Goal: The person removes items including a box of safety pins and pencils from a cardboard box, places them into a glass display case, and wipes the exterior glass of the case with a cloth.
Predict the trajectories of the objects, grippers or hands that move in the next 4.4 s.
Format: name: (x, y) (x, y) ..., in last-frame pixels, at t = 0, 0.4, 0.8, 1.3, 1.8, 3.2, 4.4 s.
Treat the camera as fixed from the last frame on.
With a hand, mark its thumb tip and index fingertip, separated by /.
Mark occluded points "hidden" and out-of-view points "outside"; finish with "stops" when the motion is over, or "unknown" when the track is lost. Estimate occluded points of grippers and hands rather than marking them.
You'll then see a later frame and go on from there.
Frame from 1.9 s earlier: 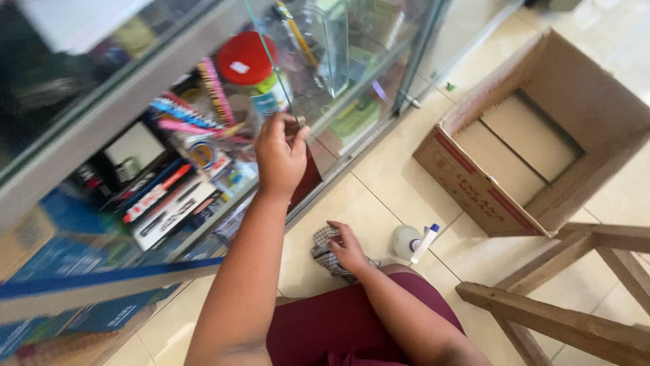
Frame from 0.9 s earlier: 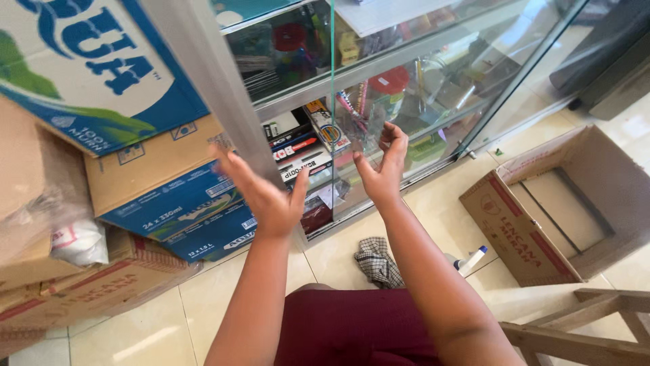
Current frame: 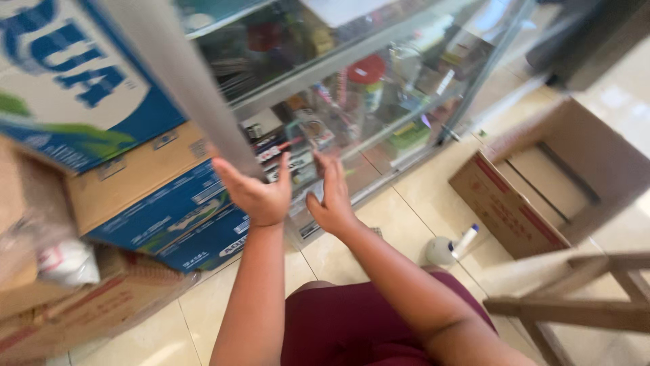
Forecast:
sliding glass door panel: (355, 91) (359, 49) stops
checkered cloth: (376, 234) (376, 234) (376, 234) (376, 234) (376, 234) (376, 234) (354, 201)
white spray bottle with blue nozzle: (447, 250) (447, 250) (443, 245) (432, 238) (383, 268) (427, 184) (432, 207)
left hand: (288, 156)/(220, 161) (265, 159)/(216, 165) (265, 165)/(216, 171) (273, 181)/(220, 182) (388, 298)/(382, 249) (244, 156)/(209, 149) (253, 140)/(216, 130)
right hand: (313, 195)/(320, 155) (446, 227)/(486, 209) (441, 237)/(460, 227) (433, 241)/(434, 215) (396, 305)/(373, 246) (419, 169)/(434, 158) (360, 210)/(367, 187)

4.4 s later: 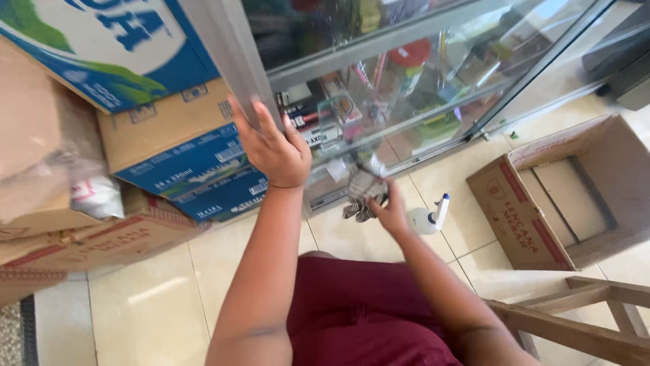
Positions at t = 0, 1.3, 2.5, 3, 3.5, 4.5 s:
checkered cloth: (366, 189) (490, 27) outside outside (358, 82) outside
left hand: (285, 115)/(255, 101) (249, 98)/(194, 36) (228, 92)/(131, 72) (238, 44)/outside (232, 11)/outside (229, 18)/outside
right hand: (369, 198)/(380, 178) outside outside outside (312, 117)/(312, 61) outside

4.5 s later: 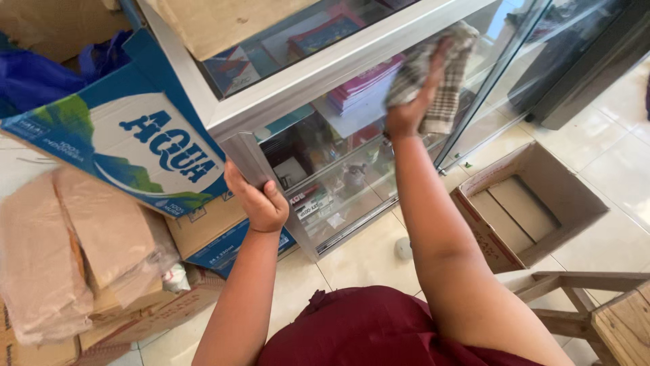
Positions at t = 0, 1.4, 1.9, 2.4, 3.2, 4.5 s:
checkered cloth: (435, 79) (430, 86) (414, 62) (476, 68) (425, 114) (404, 118)
right hand: (429, 74)/(442, 42) (410, 98)/(437, 83) (397, 74)/(439, 44) (478, 65)/(488, 58) (425, 106)/(433, 103) (377, 132)/(399, 119)

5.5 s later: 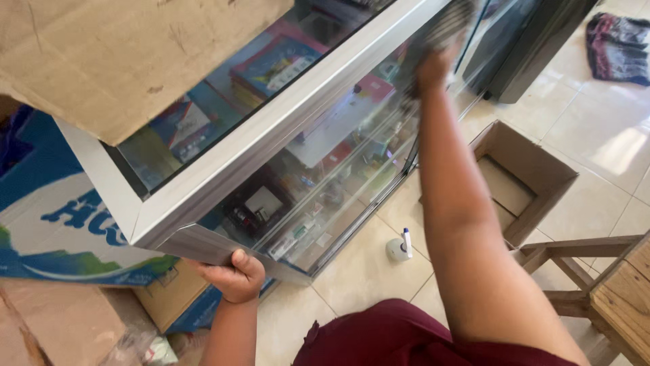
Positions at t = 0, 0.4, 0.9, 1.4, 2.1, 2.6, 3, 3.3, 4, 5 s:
checkered cloth: (442, 33) (359, 158) (380, 122) (346, 172) (324, 286) (318, 274) (314, 266) (266, 234) (284, 213) (320, 218)
left hand: (240, 256)/(186, 252) (238, 253)/(184, 248) (228, 253)/(170, 250) (230, 250)/(171, 252) (280, 325)/(251, 308) outside outside (272, 333)/(226, 331) (216, 227)/(164, 259) (208, 228)/(160, 259)
right hand: (443, 32)/(459, 11) (360, 149)/(378, 134) (358, 128)/(387, 96) (363, 149)/(391, 134) (335, 295)/(319, 279) unknown

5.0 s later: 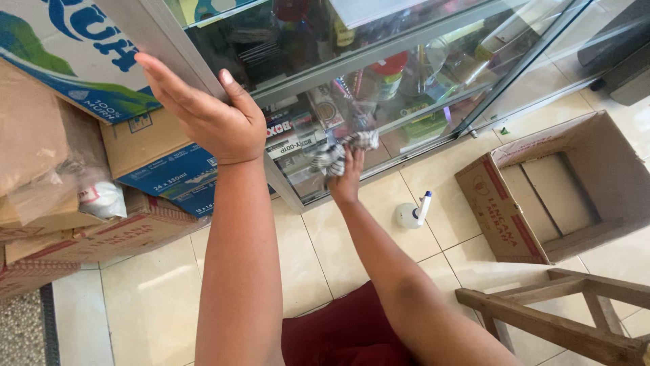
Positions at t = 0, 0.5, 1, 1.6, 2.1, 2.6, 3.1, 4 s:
checkered cloth: (343, 153) (366, 88) (397, 82) (424, 100) (406, 127) (442, 73) (413, 59) (402, 146)
left hand: (221, 75)/(153, 70) (219, 72)/(147, 64) (221, 74)/(153, 65) (217, 75)/(152, 67) (212, 79)/(149, 71) (213, 78)/(141, 66) (204, 78)/(140, 68) (211, 84)/(160, 73)
right hand: (337, 165)/(348, 140) (334, 105)/(375, 72) (372, 112)/(406, 85) (416, 107)/(428, 90) (408, 121)/(418, 109) (451, 80)/(439, 58) (402, 74)/(430, 50) (428, 121)/(422, 113)

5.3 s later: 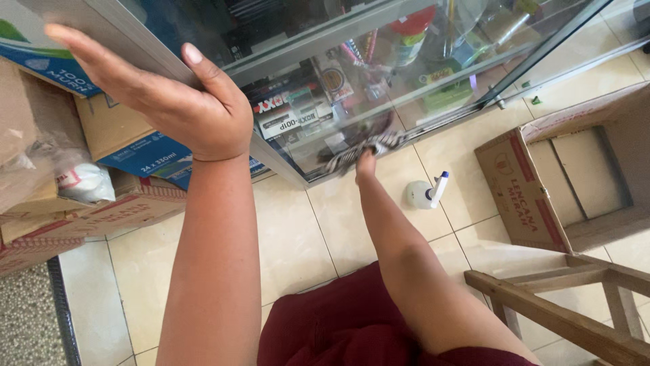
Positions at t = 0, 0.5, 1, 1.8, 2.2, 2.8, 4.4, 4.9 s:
checkered cloth: (364, 149) (350, 107) (328, 169) (315, 167) (306, 151) (306, 176) (316, 203) (317, 205)
left hand: (188, 62)/(87, 56) (188, 66)/(93, 70) (178, 63)/(73, 53) (180, 62)/(77, 41) (168, 59)/(45, 50) (163, 62)/(35, 56) (196, 64)/(117, 53) (170, 62)/(57, 40)
right hand: (368, 143)/(361, 149) (310, 129)/(345, 110) (328, 159)/(331, 158) (303, 182)/(307, 166) (303, 175)/(320, 151) (303, 191)/(304, 169) (306, 203)/(301, 201) (310, 238)/(308, 221)

